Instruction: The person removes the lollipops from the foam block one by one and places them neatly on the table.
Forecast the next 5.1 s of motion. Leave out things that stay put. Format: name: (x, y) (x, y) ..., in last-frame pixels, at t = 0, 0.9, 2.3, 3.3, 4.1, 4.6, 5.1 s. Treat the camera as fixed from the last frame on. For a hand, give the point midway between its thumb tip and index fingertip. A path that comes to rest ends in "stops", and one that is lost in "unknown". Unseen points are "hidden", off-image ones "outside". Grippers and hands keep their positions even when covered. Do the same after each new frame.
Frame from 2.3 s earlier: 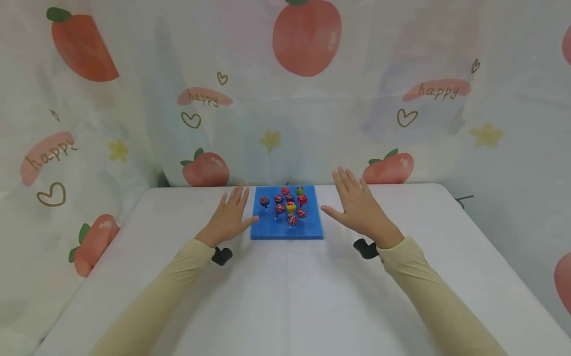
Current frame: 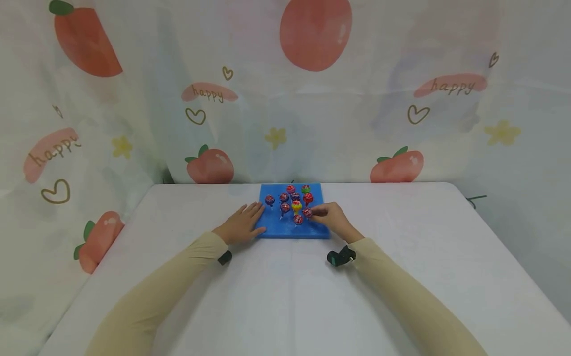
purple lollipop: (308, 213) (311, 205) (345, 186) (349, 198) (342, 217) stops
right hand: (320, 215) (321, 208) (359, 193) (366, 200) (358, 216) (361, 219) (364, 220)

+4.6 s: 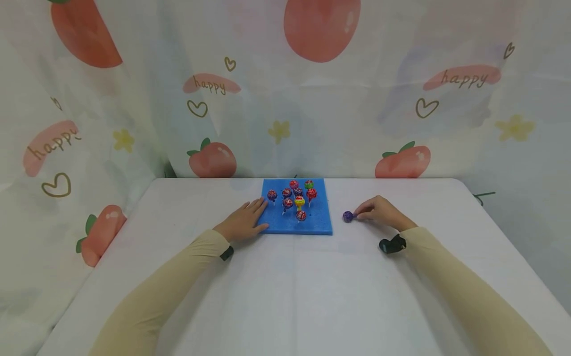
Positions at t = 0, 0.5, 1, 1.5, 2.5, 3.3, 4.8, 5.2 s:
right hand: (366, 216) (368, 216) (373, 214) (376, 206) (335, 205) (312, 214) (309, 215) (308, 216)

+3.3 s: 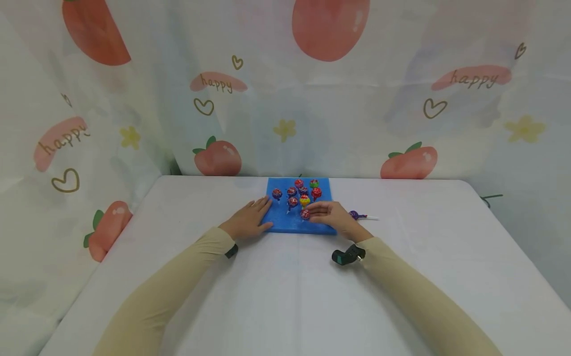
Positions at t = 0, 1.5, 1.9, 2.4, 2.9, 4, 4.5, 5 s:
purple lollipop: (305, 215) (303, 209) (302, 210) (304, 209) (307, 204) (339, 202) (351, 201) (355, 198)
right hand: (317, 214) (313, 214) (313, 216) (314, 214) (318, 211) (357, 206) (371, 204) (374, 202)

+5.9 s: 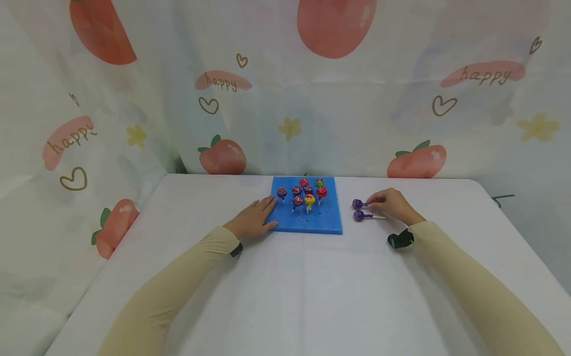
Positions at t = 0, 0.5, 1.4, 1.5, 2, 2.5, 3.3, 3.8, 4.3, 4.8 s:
right hand: (377, 205) (377, 204) (384, 204) (385, 204) (386, 206) (385, 207) (388, 198) (375, 192) (352, 194) (337, 197)

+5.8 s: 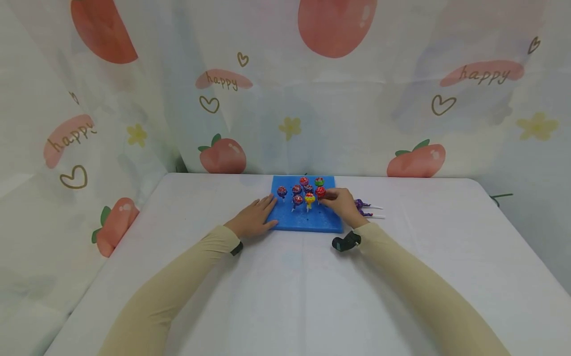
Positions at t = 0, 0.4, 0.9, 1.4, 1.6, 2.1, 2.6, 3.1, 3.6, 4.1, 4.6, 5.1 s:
red lollipop: (320, 192) (321, 192) (322, 185) (328, 180) (330, 181) (332, 186) (341, 193) (350, 201) (360, 210) (364, 219) (362, 224) (362, 224)
right hand: (330, 197) (330, 197) (330, 191) (337, 189) (340, 189) (346, 194) (357, 200) (369, 205) (378, 213) (382, 223) (381, 227) (379, 227)

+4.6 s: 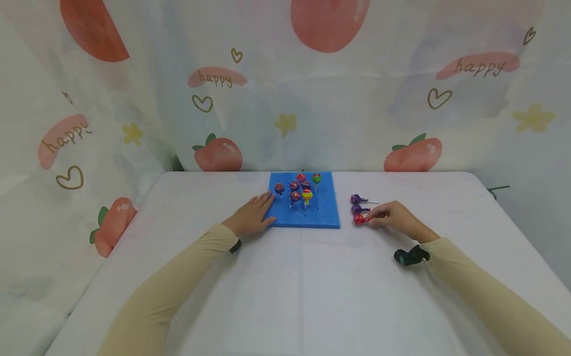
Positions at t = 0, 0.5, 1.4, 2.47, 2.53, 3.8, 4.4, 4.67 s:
right hand: (378, 222) (376, 222) (383, 220) (388, 221) stops

